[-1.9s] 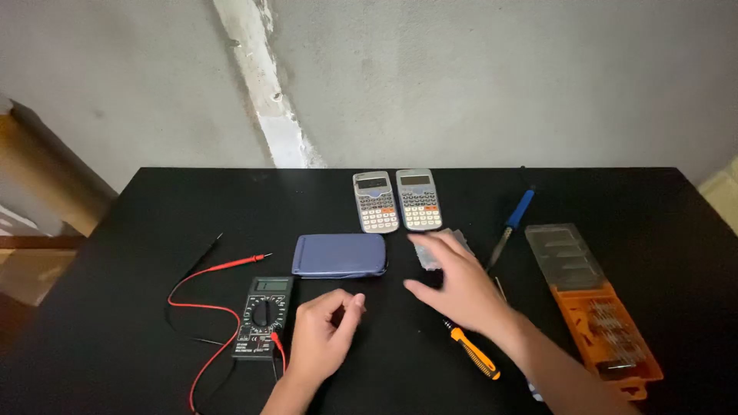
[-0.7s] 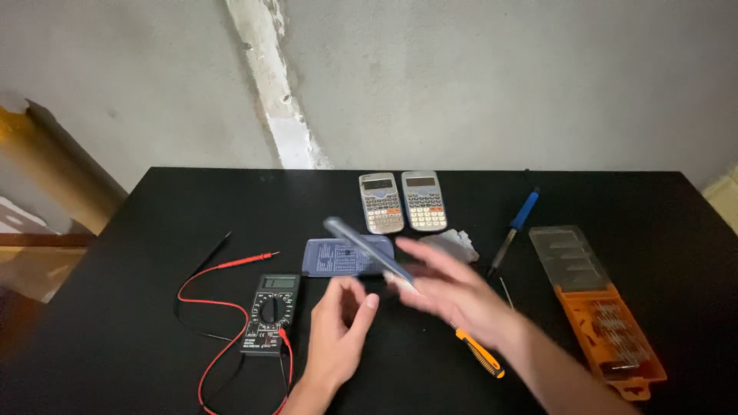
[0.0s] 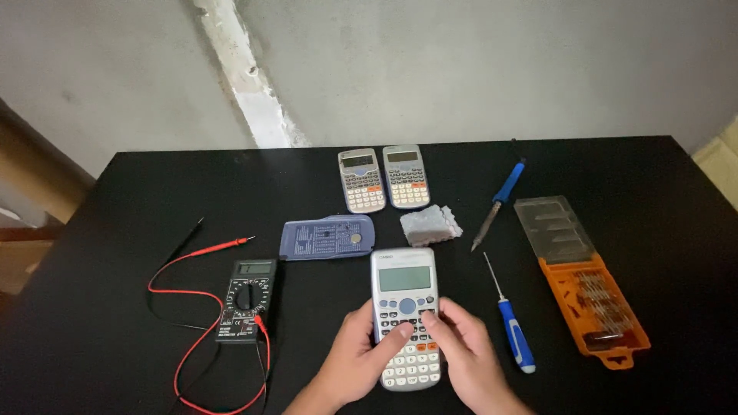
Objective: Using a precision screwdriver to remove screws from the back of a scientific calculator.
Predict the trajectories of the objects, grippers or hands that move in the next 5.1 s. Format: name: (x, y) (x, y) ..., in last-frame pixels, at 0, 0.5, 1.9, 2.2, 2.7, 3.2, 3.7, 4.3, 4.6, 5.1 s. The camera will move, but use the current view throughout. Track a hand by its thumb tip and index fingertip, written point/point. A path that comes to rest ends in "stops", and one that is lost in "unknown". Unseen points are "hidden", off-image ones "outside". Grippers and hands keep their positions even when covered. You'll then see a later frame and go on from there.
scientific calculator with blue back: (406, 317) (408, 318) (407, 318) (402, 313) (380, 327) (391, 331) (397, 332) (413, 341) (420, 335) (420, 335)
orange and black precision screwdriver: hidden hidden hidden hidden hidden hidden (458, 315) (451, 314) (440, 324) (411, 335)
left hand: (403, 333)/(410, 313) (405, 335)/(412, 311) (401, 327)/(404, 296) (387, 318)/(396, 290) (380, 326)/(413, 308) (380, 301)/(384, 287) (395, 322)/(367, 281) (407, 327)/(367, 292) (438, 354)/(434, 300) (419, 339)/(426, 337)
right hand: (428, 319)/(408, 315) (427, 323)/(415, 311) (424, 321)/(412, 312) (422, 325)/(407, 302) (418, 333)/(400, 333) (437, 317)/(428, 299) (456, 330)/(459, 315) (451, 320)/(447, 311) (446, 340)/(437, 316) (530, 300)/(523, 291)

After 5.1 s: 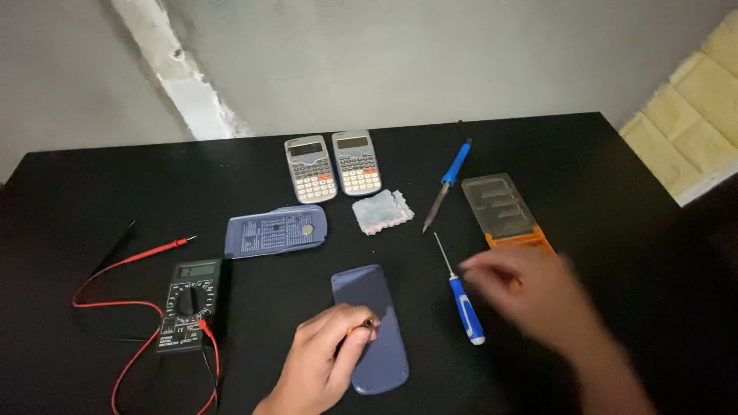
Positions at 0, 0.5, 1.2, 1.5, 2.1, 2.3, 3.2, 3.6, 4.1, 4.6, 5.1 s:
orange and black precision screwdriver: (360, 329) (355, 332) (353, 331) (352, 329) (356, 304) (341, 315) (358, 326) (362, 328) (359, 327) stops
small metal screwdriver bit: hidden hidden hidden hidden (429, 277) (375, 302) hidden hidden hidden hidden hidden
left hand: (368, 331)/(375, 328) (366, 335)/(373, 327) (370, 330)/(376, 326) (368, 328)/(376, 324) (366, 309)/(382, 302) (371, 317)/(375, 299) (387, 328)/(386, 322) (386, 332)/(390, 324) (383, 330)/(385, 326) stops
right hand: (477, 280)/(471, 271) (523, 278)/(520, 272) (528, 277)/(529, 272) (524, 272)/(525, 264) (439, 286)/(427, 273) (390, 314)/(389, 281) (476, 277)/(476, 264) (548, 259)/(550, 247) (539, 253)/(543, 241) (527, 243)/(529, 244) (523, 243)/(518, 232)

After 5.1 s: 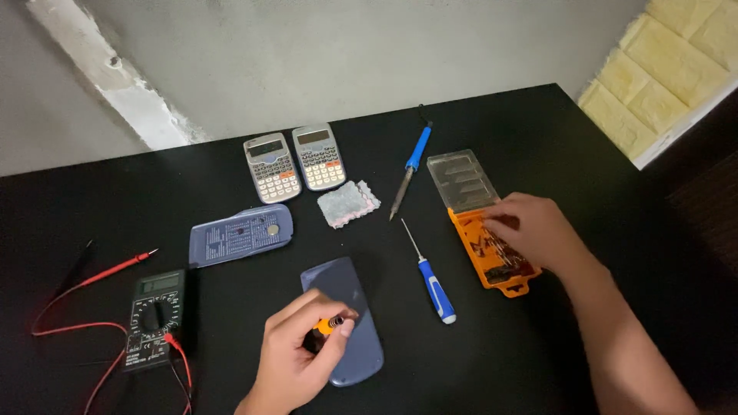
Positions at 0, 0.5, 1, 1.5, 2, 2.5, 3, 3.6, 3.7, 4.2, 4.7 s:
orange and black precision screwdriver: (324, 327) (329, 330) (343, 344) (347, 338) (335, 341) (327, 345) (327, 347) (324, 326) (328, 324) (326, 317) (318, 322)
small metal screwdriver bit: hidden hidden hidden hidden (375, 315) (372, 324) (372, 325) (359, 306) (352, 306) (353, 300) (344, 301)
left hand: (349, 326)/(352, 321) (355, 333)/(357, 326) (367, 349)/(372, 343) (368, 344)/(374, 337) (371, 334)/(368, 309) (364, 334)/(368, 321) (364, 335)/(372, 323) (350, 319)/(352, 304) (352, 325)/(354, 303) (338, 320)/(342, 308) (332, 321)/(337, 304)
right hand: (491, 227)/(486, 217) (491, 229)/(490, 225) (485, 221)/(485, 217) (523, 199)/(521, 203) (387, 326)/(373, 311) (379, 339)/(377, 302) (373, 339)/(375, 303) (374, 310)/(366, 295) (367, 316)/(358, 305) (367, 304)/(357, 296) (358, 307)/(350, 297)

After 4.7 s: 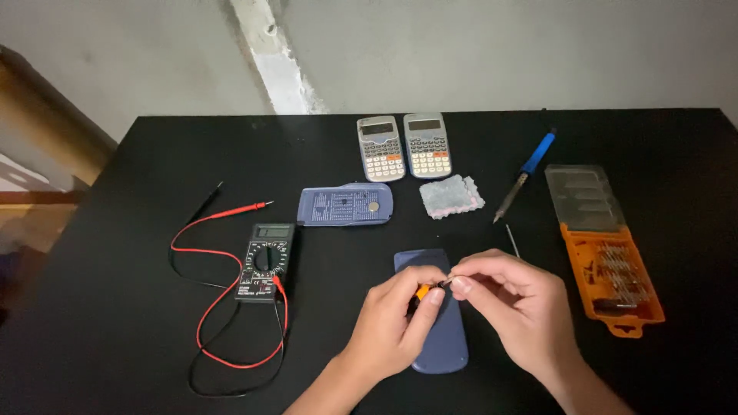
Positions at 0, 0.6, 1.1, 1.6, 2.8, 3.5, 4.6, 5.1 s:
scientific calculator with blue back: (434, 311) (434, 311) (434, 311) (434, 311) (434, 311) (434, 311) (430, 300) (445, 299)
orange and black precision screwdriver: (422, 294) (426, 295) (426, 284) (423, 290) (419, 299) (428, 307) (489, 259) (505, 258)
small metal screwdriver bit: (446, 281) (454, 291) (449, 286) (446, 291) (445, 292) hidden (452, 252) (468, 258)
left hand: (437, 297)/(444, 282) (443, 298)/(445, 284) (443, 291)/(446, 279) (440, 293)/(445, 284) (440, 299)/(444, 288) (422, 308)/(434, 325) (434, 337)/(412, 223) (433, 283)/(449, 265)
right hand: (460, 290)/(453, 279) (468, 313)/(462, 303) (456, 296)/(444, 288) (453, 299)/(445, 288) (451, 299)/(446, 291) (444, 323)/(434, 296) (529, 242)/(491, 258) (554, 241)/(505, 250)

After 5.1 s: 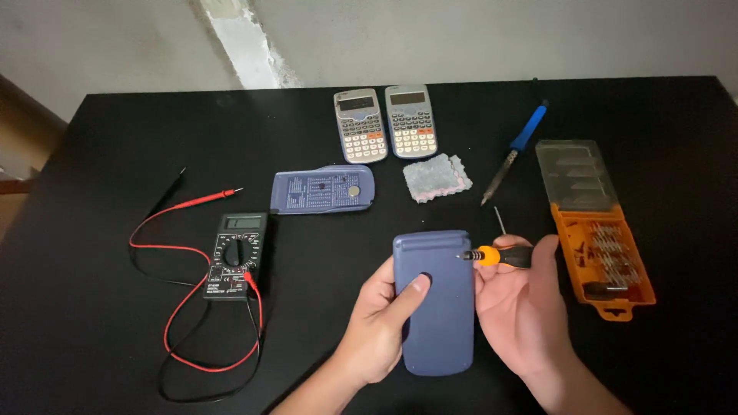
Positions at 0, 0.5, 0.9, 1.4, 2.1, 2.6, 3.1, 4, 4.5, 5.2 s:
scientific calculator with blue back: (435, 302) (436, 318) (433, 317) (431, 313) (425, 303) (421, 309) stops
orange and black precision screwdriver: (500, 256) (486, 290) (482, 294) (480, 290) (473, 267) (458, 266) (451, 269) stops
small metal screwdriver bit: (460, 256) (418, 267) (418, 261) (419, 258) (416, 247) (408, 248) (408, 249) (401, 245) (407, 250) (406, 250)
left hand: (421, 285)/(439, 263) (429, 297)/(419, 236) (427, 300)/(423, 238) (427, 295)/(422, 234) (422, 283)/(418, 229) (419, 287)/(413, 236) (420, 286)/(412, 235) (413, 286)/(408, 237) (418, 291)/(412, 236) (418, 290)/(412, 235)
right hand: (553, 236)/(501, 247) (476, 297)/(482, 282) (472, 297)/(480, 285) (469, 292)/(479, 277) (455, 267)/(490, 249) (459, 275)/(468, 250) (443, 289)/(477, 259) (458, 278)/(470, 248) (460, 289)/(456, 255) (453, 282)/(469, 259)

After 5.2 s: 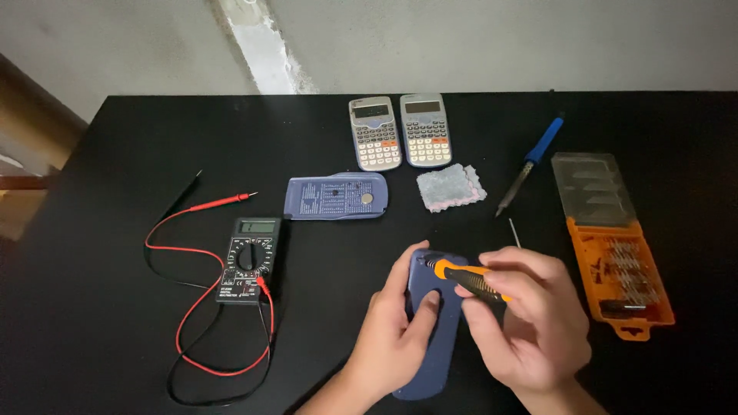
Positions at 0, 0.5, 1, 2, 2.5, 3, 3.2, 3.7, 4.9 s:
scientific calculator with blue back: (431, 324) (430, 324) (426, 323) (426, 324) (431, 327) (431, 326) (431, 327) (433, 326) (426, 257)
orange and black precision screwdriver: (467, 279) (467, 271) (461, 267) (468, 272) (472, 275) (470, 277) (472, 276) (472, 277) (460, 191)
small metal screwdriver bit: (422, 262) (419, 259) (417, 258) (418, 257) (426, 263) (424, 262) (424, 261) (424, 261) (416, 191)
left hand: (432, 303)/(427, 246) (429, 300)/(425, 248) (424, 299)/(423, 246) (425, 300)/(423, 248) (431, 305)/(432, 251) (430, 303)/(429, 250) (432, 302)/(430, 249) (430, 302)/(429, 249) (425, 234)/(426, 188)
right hand: (469, 297)/(487, 274) (469, 282)/(490, 257) (478, 285)/(483, 252) (479, 287)/(497, 262) (477, 291)/(497, 269) (477, 291)/(499, 266) (484, 293)/(513, 270) (479, 294)/(507, 279) (473, 209)/(488, 180)

